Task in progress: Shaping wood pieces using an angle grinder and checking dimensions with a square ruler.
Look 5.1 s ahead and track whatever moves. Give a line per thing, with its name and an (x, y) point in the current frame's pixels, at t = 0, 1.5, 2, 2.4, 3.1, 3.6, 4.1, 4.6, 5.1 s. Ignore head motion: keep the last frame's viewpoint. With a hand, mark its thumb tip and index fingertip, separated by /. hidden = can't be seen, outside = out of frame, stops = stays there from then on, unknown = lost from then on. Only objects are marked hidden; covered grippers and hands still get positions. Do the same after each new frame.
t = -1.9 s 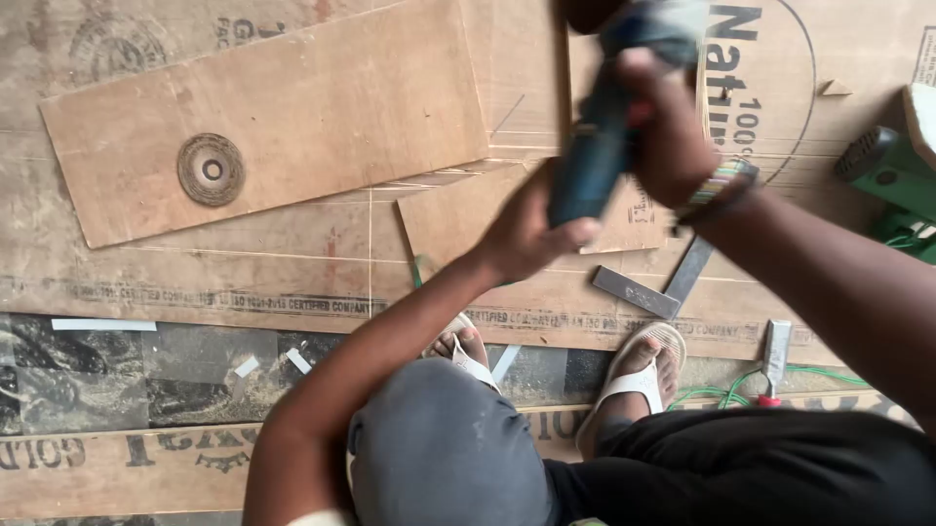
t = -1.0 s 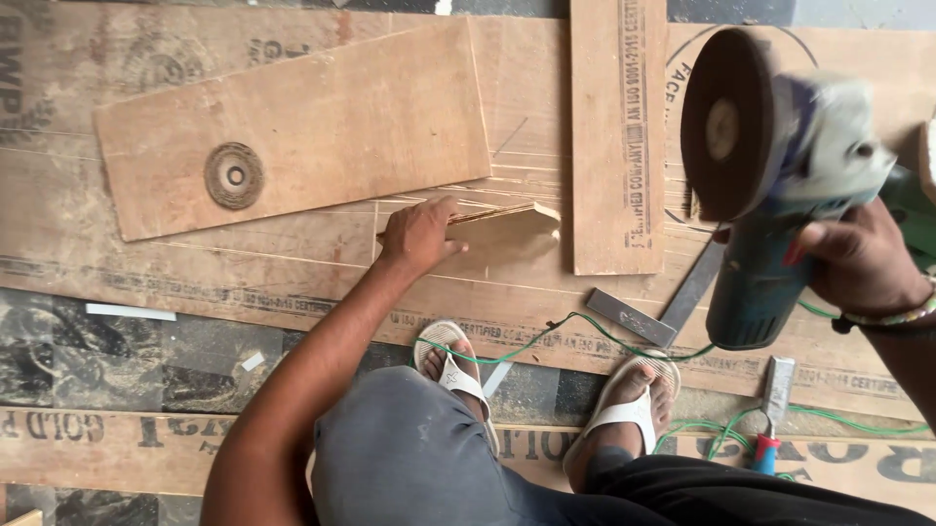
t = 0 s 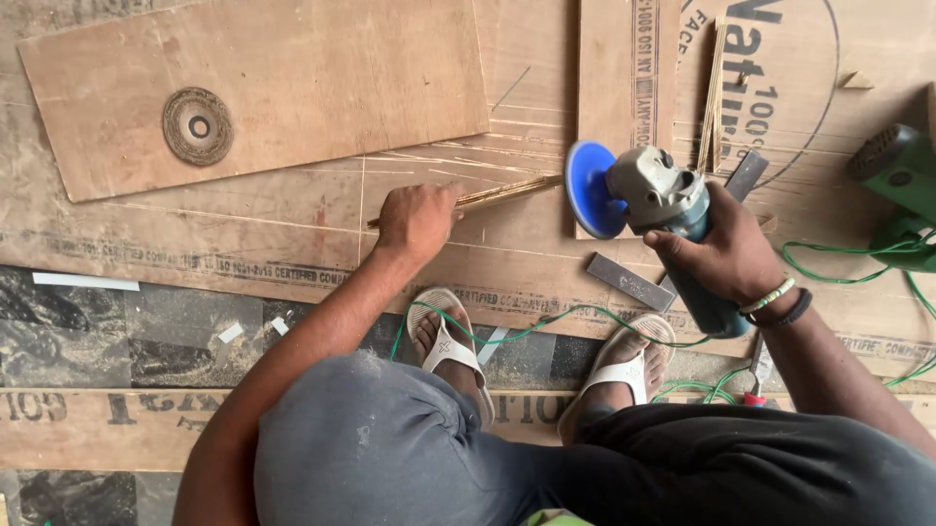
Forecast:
teal angle grinder with blue sanding disc: (676, 228) (658, 220) (702, 228) (744, 242) (744, 253) (748, 249) (721, 226) (680, 229) (682, 227)
small plywood piece with scalloped end: (468, 203) (469, 206) (476, 196) (468, 173) (453, 205) (455, 197) (467, 226) (470, 234) (470, 236)
left hand: (463, 210)/(451, 201) (466, 213)/(453, 205) (466, 216)/(454, 191) (444, 196)/(438, 183) (437, 209)/(422, 191) (479, 281)/(439, 197) (442, 257)/(438, 235) (453, 258)/(441, 239) (452, 259)/(440, 245)
right hand: (650, 241)/(678, 199) (633, 235)/(668, 180) (676, 231)/(702, 193) (740, 234)/(735, 217) (741, 247)/(732, 228) (748, 242)/(736, 224) (697, 249)/(732, 197) (646, 255)/(687, 204) (644, 254)/(679, 196)

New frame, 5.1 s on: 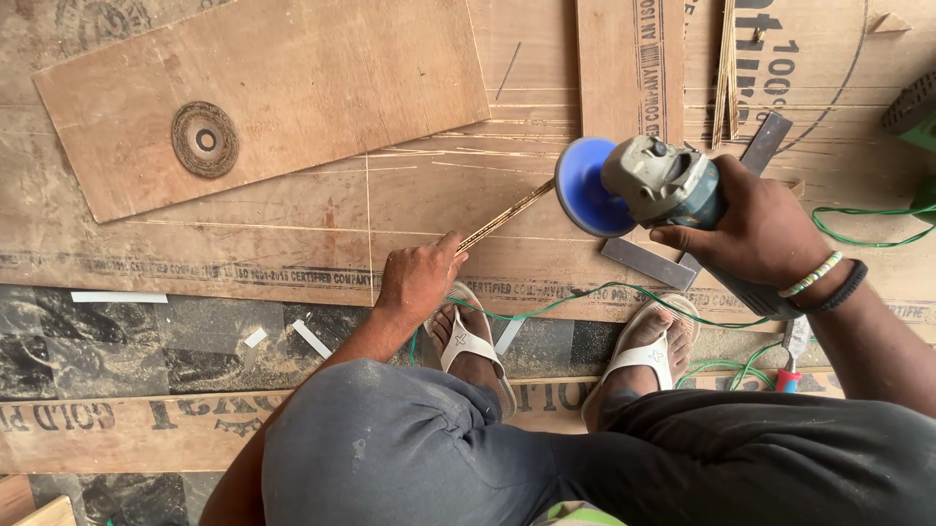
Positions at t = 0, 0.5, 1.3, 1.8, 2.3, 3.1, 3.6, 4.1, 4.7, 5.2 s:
teal angle grinder with blue sanding disc: (695, 209) (692, 208) (692, 212) (693, 208) (695, 210) (693, 211) (728, 212) (813, 235) (806, 245) (802, 250)
small plywood piece with scalloped end: (483, 234) (482, 239) (483, 238) (483, 237) (482, 236) (481, 237) (491, 222) (472, 173) (515, 212) (527, 215)
left hand: (466, 257)/(453, 245) (467, 261)/(459, 243) (465, 263)/(457, 241) (465, 261)/(457, 242) (464, 263)/(458, 241) (463, 261)/(458, 240) (452, 262)/(465, 230) (461, 220)/(417, 171) (478, 263)/(439, 245) (514, 241)/(460, 183)
right hand: (657, 239)/(690, 177) (656, 240)/(695, 179) (657, 244)/(693, 183) (663, 240)/(697, 181) (660, 241)/(700, 187) (659, 241)/(692, 188) (701, 229)/(724, 178) (813, 233)/(798, 220) (812, 240)/(786, 233) (809, 243)/(782, 232)

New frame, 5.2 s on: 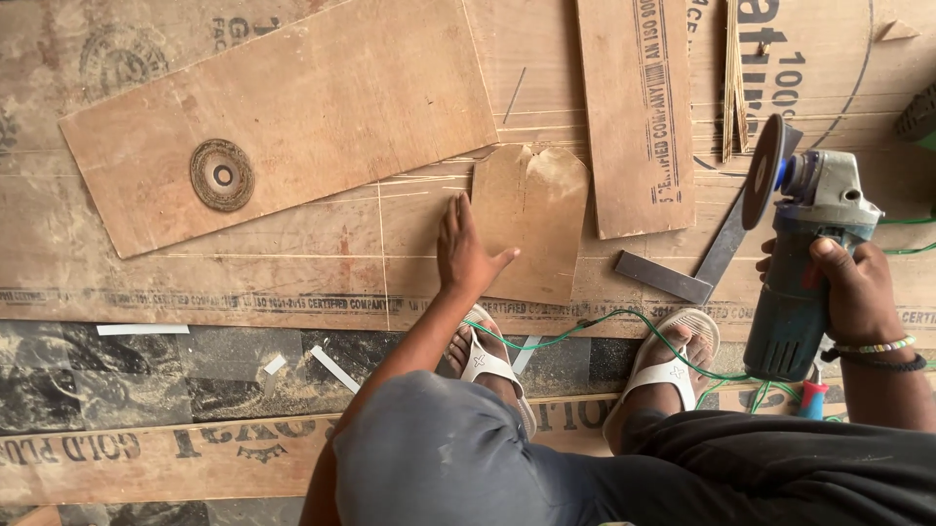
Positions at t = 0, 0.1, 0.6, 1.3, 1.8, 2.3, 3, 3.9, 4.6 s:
teal angle grinder with blue sanding disc: (809, 248) (808, 248) (800, 245) (800, 254) (780, 258) (779, 255) (786, 231) (722, 247) (717, 250)
small plywood piece with scalloped end: (526, 222) (528, 222) (551, 237) (500, 225) (493, 231) (481, 224) (505, 245) stops
left hand: (515, 249)/(458, 194) (520, 243)/(457, 183) (526, 230)/(500, 213) (454, 234)/(457, 214) (452, 208)/(450, 205) (537, 288)/(474, 217) (485, 279)/(472, 249) (488, 272)/(470, 260) (487, 274)/(472, 259)
right hand: (816, 243)/(788, 230) (812, 243)/(787, 231) (806, 242)/(780, 229) (809, 253)/(776, 235) (787, 262)/(754, 238) (788, 257)/(758, 236) (774, 247)/(778, 198) (696, 272)/(730, 224) (691, 276)/(719, 224)

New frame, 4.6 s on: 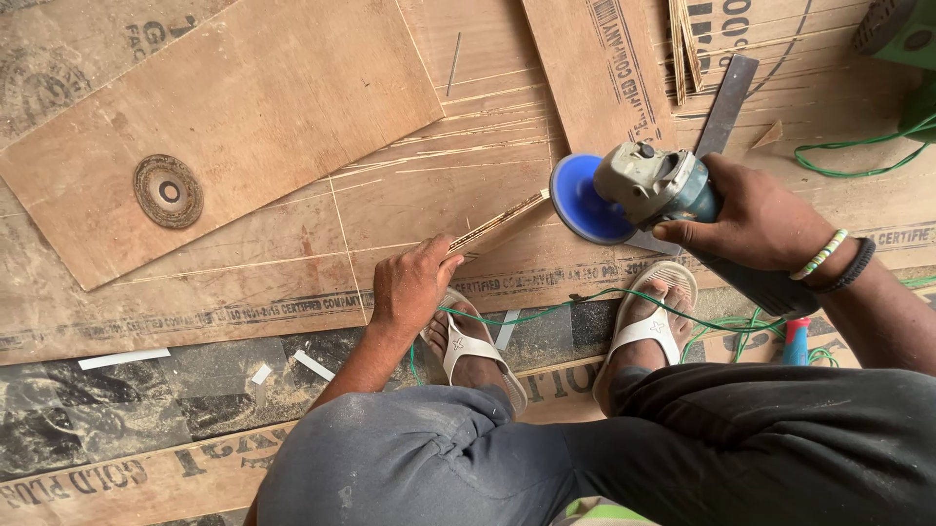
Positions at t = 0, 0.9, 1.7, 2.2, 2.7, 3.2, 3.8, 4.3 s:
teal angle grinder with blue sanding disc: (687, 206) (694, 204) (748, 209) (757, 223) (763, 222) (759, 218) (701, 236) (691, 239)
left hand: (462, 263)/(445, 250) (464, 266)/(447, 253) (448, 286)/(458, 258) (468, 297)/(473, 266) (490, 278)/(455, 186) (442, 230)/(420, 215) (432, 230)/(417, 222) (431, 237)/(420, 229)
right hand: (662, 237)/(688, 178) (669, 234)/(701, 181) (729, 227)/(746, 180) (741, 227)/(739, 195) (752, 226)/(745, 196) (763, 213)/(739, 189) (691, 237)/(686, 196) (680, 242)/(674, 206)

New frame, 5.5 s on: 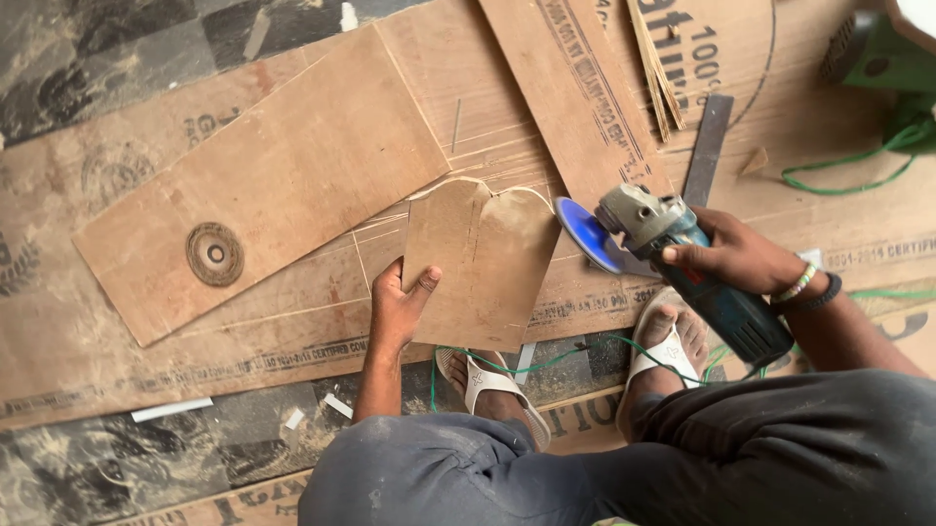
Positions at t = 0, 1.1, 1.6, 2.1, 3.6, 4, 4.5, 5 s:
teal angle grinder with blue sanding disc: (679, 256) (608, 220) (467, 260) (306, 292) (242, 475) stops
small plywood piece with scalloped end: (477, 264) (455, 193) (455, 193) (455, 193) (489, 44) (537, 29) (564, 33) outside
left hand: (439, 269)/(432, 261) (560, 297)/(573, 266) (490, 310)/(476, 281) (356, 308)/(318, 323) outside outside outside (521, 9)/outside
right hand: (668, 257)/(662, 233) (614, 222)/(597, 209) (566, 257)/(549, 234) (590, 128)/(590, 103) outside outside outside outside

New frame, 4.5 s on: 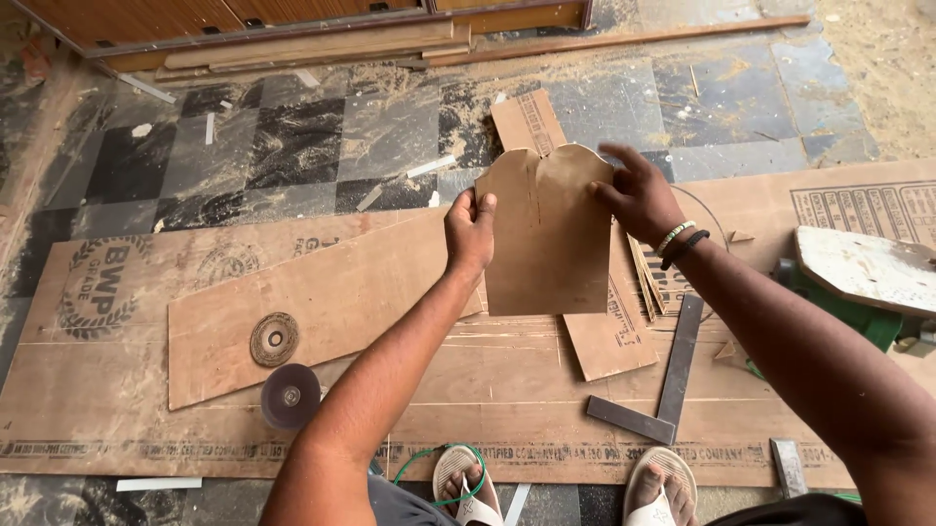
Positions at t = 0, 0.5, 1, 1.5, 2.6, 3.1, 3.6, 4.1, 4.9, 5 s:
small plywood piece with scalloped end: (546, 231) (570, 219) (565, 200) (566, 206) (547, 173) (554, 173) (550, 169) (552, 166) (555, 177) (556, 183)
left hand: (491, 195)/(493, 191) (527, 230)/(524, 227) (524, 221)/(518, 221) (522, 218)/(517, 216) (497, 186)/(503, 193) (489, 177)/(512, 183) (496, 189)/(506, 189) (497, 190)/(507, 188) (514, 211)/(516, 203) (517, 215)/(519, 208)
right hand: (594, 187)/(599, 144) (633, 154)/(626, 150) (637, 152)/(628, 146) (634, 149)/(629, 143) (612, 174)/(599, 153) (618, 168)/(608, 145) (615, 169)/(605, 143) (618, 166)/(611, 140) (616, 169)/(608, 145) (617, 172)/(610, 149)

